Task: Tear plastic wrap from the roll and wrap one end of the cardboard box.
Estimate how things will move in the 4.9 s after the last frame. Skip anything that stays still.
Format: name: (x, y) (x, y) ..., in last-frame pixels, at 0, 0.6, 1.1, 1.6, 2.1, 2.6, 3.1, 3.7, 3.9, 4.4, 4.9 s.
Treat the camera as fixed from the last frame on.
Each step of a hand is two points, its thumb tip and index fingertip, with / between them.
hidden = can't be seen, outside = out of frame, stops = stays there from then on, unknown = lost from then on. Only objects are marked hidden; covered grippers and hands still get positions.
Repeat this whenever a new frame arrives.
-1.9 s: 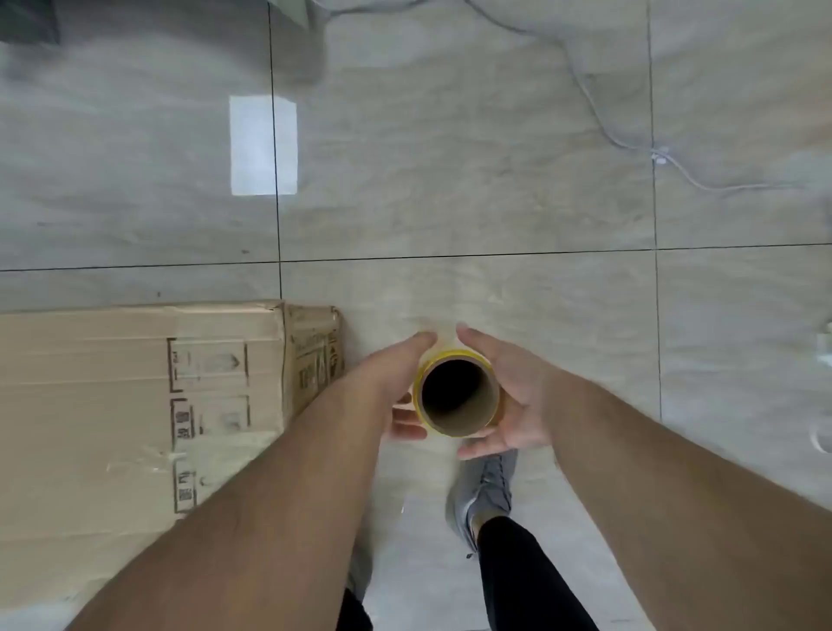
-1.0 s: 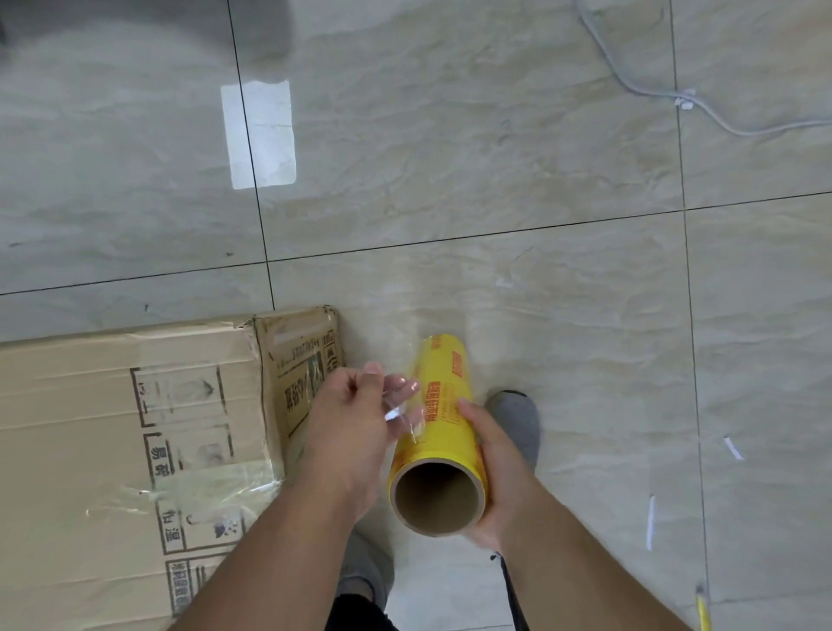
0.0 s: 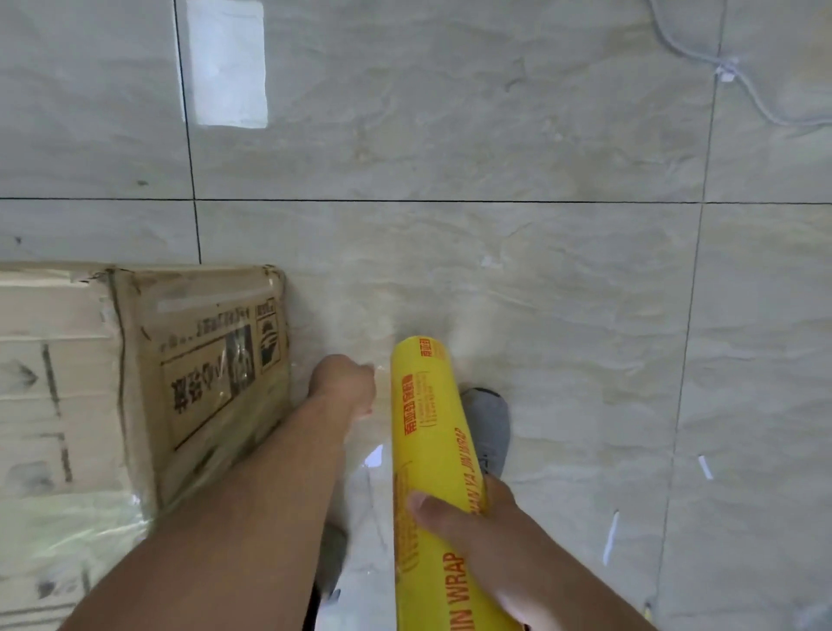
yellow plastic wrap roll: (439, 488) (429, 502) (411, 488) (279, 505) (275, 556) (259, 581) (257, 611) outside (273, 460) stops
left hand: (369, 368)/(365, 384) (381, 422)/(376, 446) (314, 331)/(320, 361) (237, 271)/(258, 279) (238, 269)/(244, 283) (250, 276)/(242, 285) (243, 281)/(247, 283) (240, 293)/(238, 304) (283, 294)/(249, 310) (300, 306)/(285, 307) (238, 283)/(202, 284)
right hand: (394, 485)/(440, 470) (373, 474)/(444, 471) (408, 440)/(391, 472) (269, 433)/(296, 472) (263, 471)/(290, 502) (275, 502)/(284, 527) (270, 508)/(305, 515) (268, 520)/(305, 537) (352, 426)/(350, 440) (312, 345)/(294, 326) (336, 291)/(325, 285)

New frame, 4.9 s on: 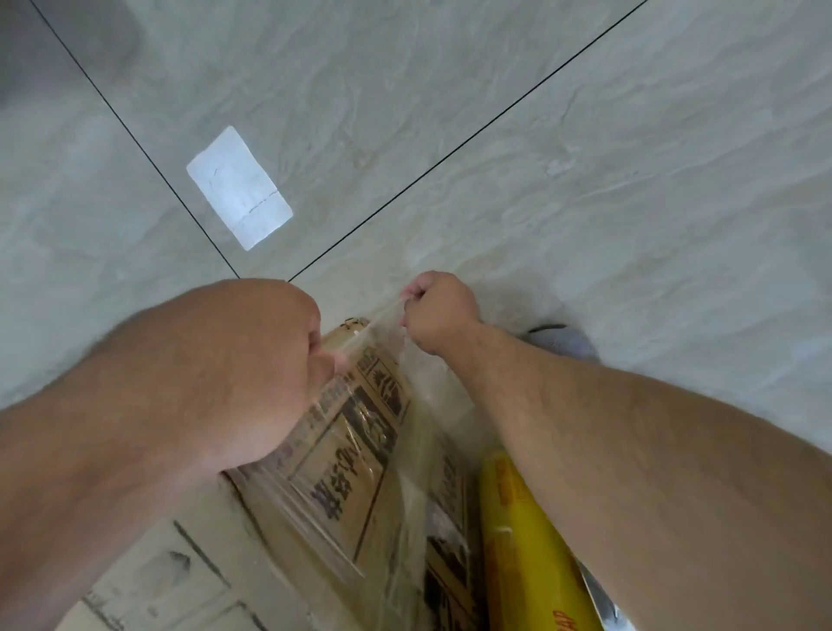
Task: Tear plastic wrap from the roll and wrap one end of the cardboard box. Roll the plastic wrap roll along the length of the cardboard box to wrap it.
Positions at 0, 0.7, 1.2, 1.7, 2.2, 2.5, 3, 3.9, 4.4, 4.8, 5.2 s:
yellow plastic wrap roll: (536, 572) (536, 572) (536, 572) (536, 572) (536, 572) (536, 572) (536, 572) (464, 547) (494, 555) (462, 561) (460, 557)
left hand: (316, 356)/(278, 380) (263, 326)/(226, 353) (266, 333)/(251, 328) (301, 329)/(253, 334) (271, 386)/(244, 345) (285, 388)/(269, 378) (222, 480)/(260, 359) (346, 483)/(351, 435) (358, 439)/(330, 390) (425, 426)/(394, 373) (463, 559)/(430, 493)
right hand: (418, 304)/(404, 306) (362, 313)/(360, 307) (360, 328)/(360, 333) (370, 334)/(364, 343) (395, 311)/(391, 302) (347, 332)/(352, 336) (248, 397)/(289, 339) (479, 502)/(474, 530) (493, 555)/(523, 598) (501, 541)/(490, 551) (520, 539)/(518, 536)

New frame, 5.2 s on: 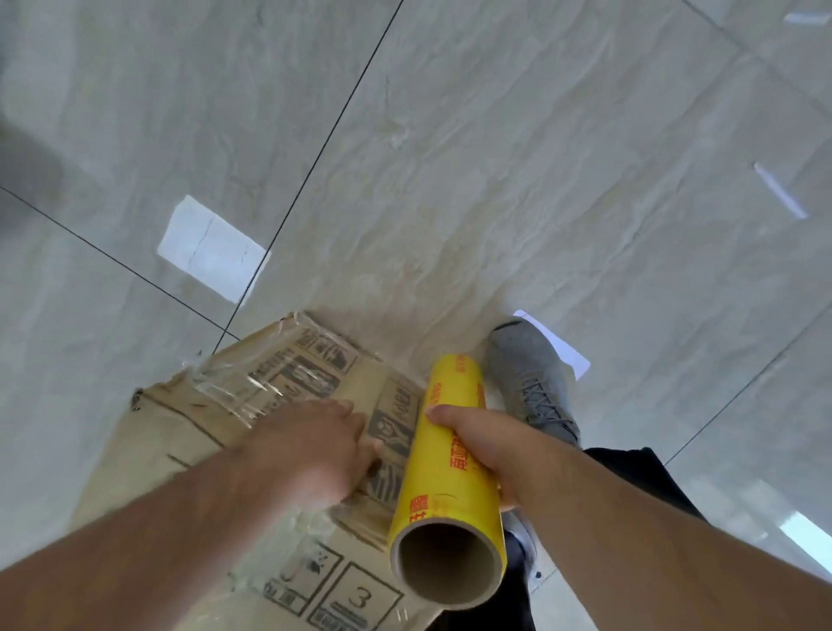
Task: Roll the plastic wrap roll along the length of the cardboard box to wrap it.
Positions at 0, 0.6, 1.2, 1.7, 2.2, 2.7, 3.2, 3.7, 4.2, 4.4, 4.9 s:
yellow plastic wrap roll: (451, 468) (457, 518) (507, 564) (509, 561) outside outside outside outside outside outside outside
left hand: (383, 434)/(366, 408) (366, 470)/(339, 469) (380, 466)/(338, 460) (443, 506)/(418, 504) (476, 563)/(436, 529) (474, 568)/(426, 532) (464, 577)/(451, 549) (455, 555)/(441, 544) (400, 572)/(388, 561) (430, 597)/(409, 570) (448, 616)/(412, 566)
right hand: (414, 407)/(451, 420) (422, 463)/(468, 490) (459, 520)/(498, 518) (502, 507)/(487, 524) (458, 578)/(471, 586) (475, 580)/(446, 580) (423, 619)/(421, 595) (429, 625)/(402, 618) (419, 629)/outside outside/(379, 625) outside/(368, 629)

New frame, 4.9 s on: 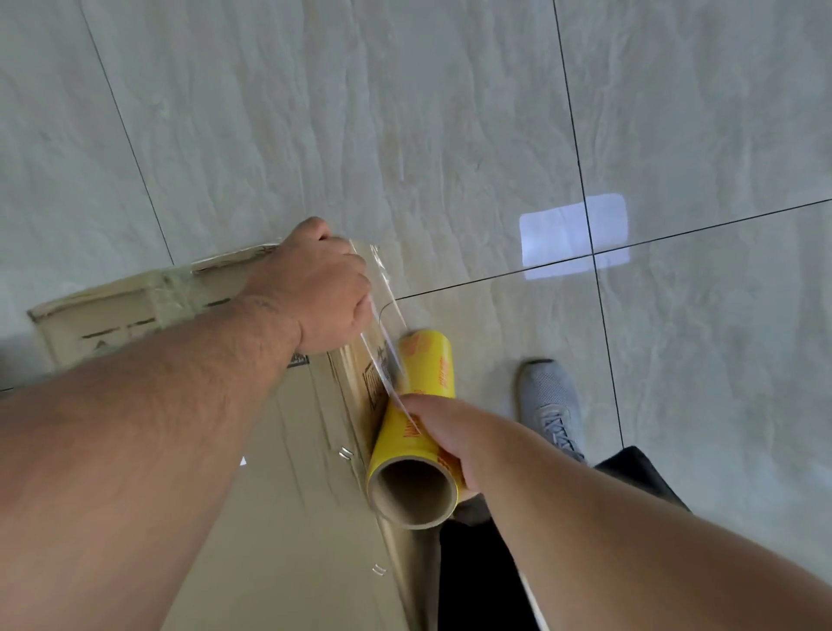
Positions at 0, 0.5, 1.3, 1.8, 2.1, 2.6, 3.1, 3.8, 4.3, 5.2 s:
yellow plastic wrap roll: (419, 419) (414, 402) (425, 444) (436, 489) (435, 484) (452, 532) (442, 520) (454, 556) (467, 603) (470, 614)
left hand: (367, 292)/(342, 304) (368, 320)/(345, 313) (386, 387)/(364, 375) (380, 415)/(364, 403) (402, 453)/(379, 436) (413, 457)/(393, 440) (401, 498)/(390, 492) (418, 516)/(408, 491) (433, 520)/(398, 510) (421, 547)/(390, 535)
right hand: (375, 393)/(419, 420) (411, 382)/(415, 418) (417, 429)/(420, 453) (406, 456)/(439, 479) (430, 470)/(433, 495) (426, 512)/(446, 541) (444, 506)/(436, 531) (446, 520)/(457, 541) (431, 583)/(460, 571) (449, 598)/(460, 609)

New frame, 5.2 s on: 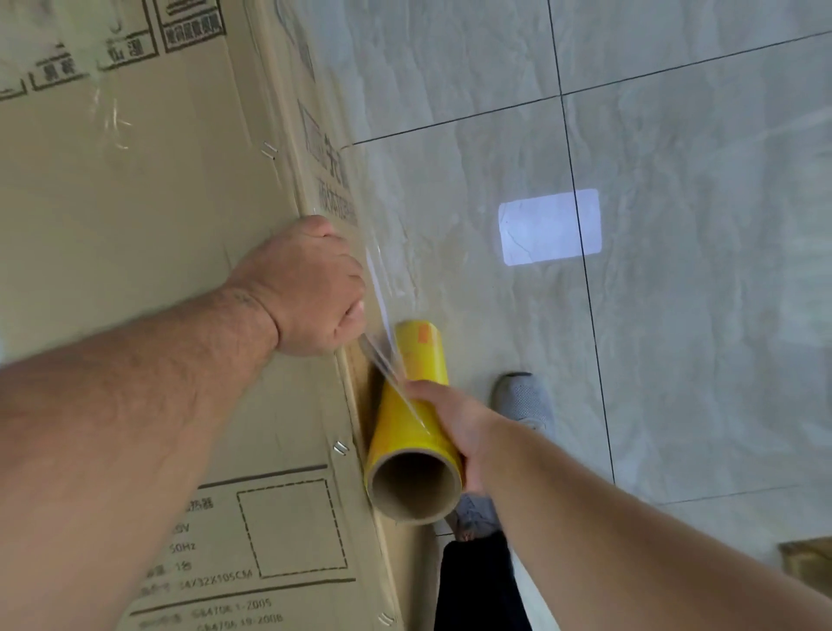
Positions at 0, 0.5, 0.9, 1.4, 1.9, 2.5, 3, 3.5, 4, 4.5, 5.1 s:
yellow plastic wrap roll: (416, 416) (413, 430) (417, 429) (421, 467) (435, 511) (428, 501) (430, 528) (446, 580) (441, 558) (440, 551) (441, 577)
left hand: (359, 302)/(325, 303) (364, 385)/(340, 383) (373, 372)/(347, 372) (366, 379)/(338, 377) (371, 376)/(340, 381) (380, 445)/(353, 430) (388, 462)/(377, 435) (386, 472)/(360, 468) (374, 488)/(368, 484) (394, 500)/(405, 458) (405, 516)/(374, 492)
right hand: (392, 385)/(407, 424) (376, 377)/(404, 422) (404, 404)/(402, 438) (415, 429)/(427, 461) (398, 483)/(431, 481) (413, 482)/(418, 507) (399, 488)/(455, 476) (406, 555)/(436, 550) (429, 531)/(437, 536) (429, 529)/(435, 544) (438, 545)/(458, 535)

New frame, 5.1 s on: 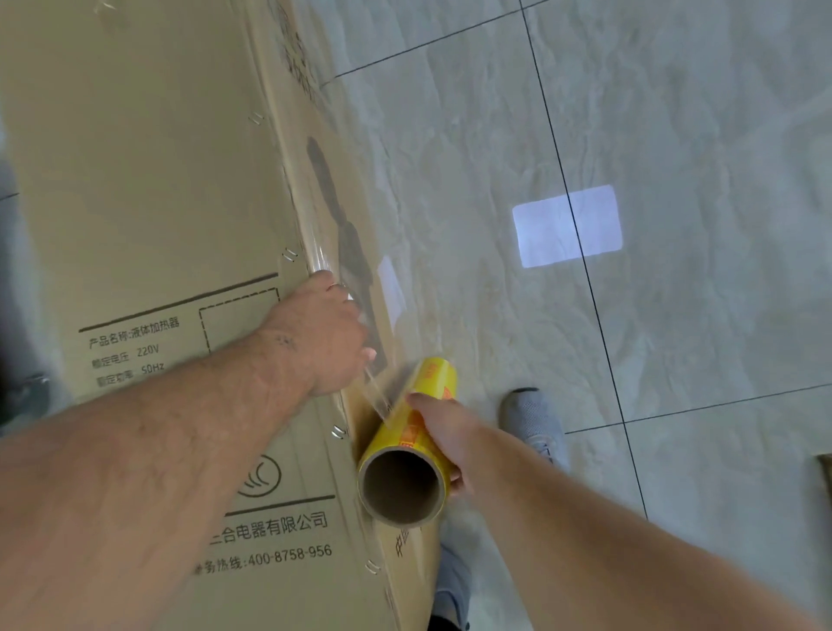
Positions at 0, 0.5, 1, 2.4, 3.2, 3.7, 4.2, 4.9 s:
yellow plastic wrap roll: (413, 435) (424, 461) (428, 453) (451, 570) (464, 614) (455, 580) outside outside
left hand: (366, 344)/(340, 335) (344, 364)/(352, 373) (364, 391)/(352, 376) (393, 464)/(359, 463) (403, 507)/(396, 489) (401, 507)/(392, 478) (430, 553)/(397, 510) (423, 539)/(393, 513)
right hand: (405, 388)/(436, 409) (391, 439)/(417, 458) (419, 427)/(427, 460) (414, 527)/(456, 555) (435, 579)/(456, 591) (449, 550)/(460, 575) (432, 630)/(475, 602) (463, 603)/(467, 618)

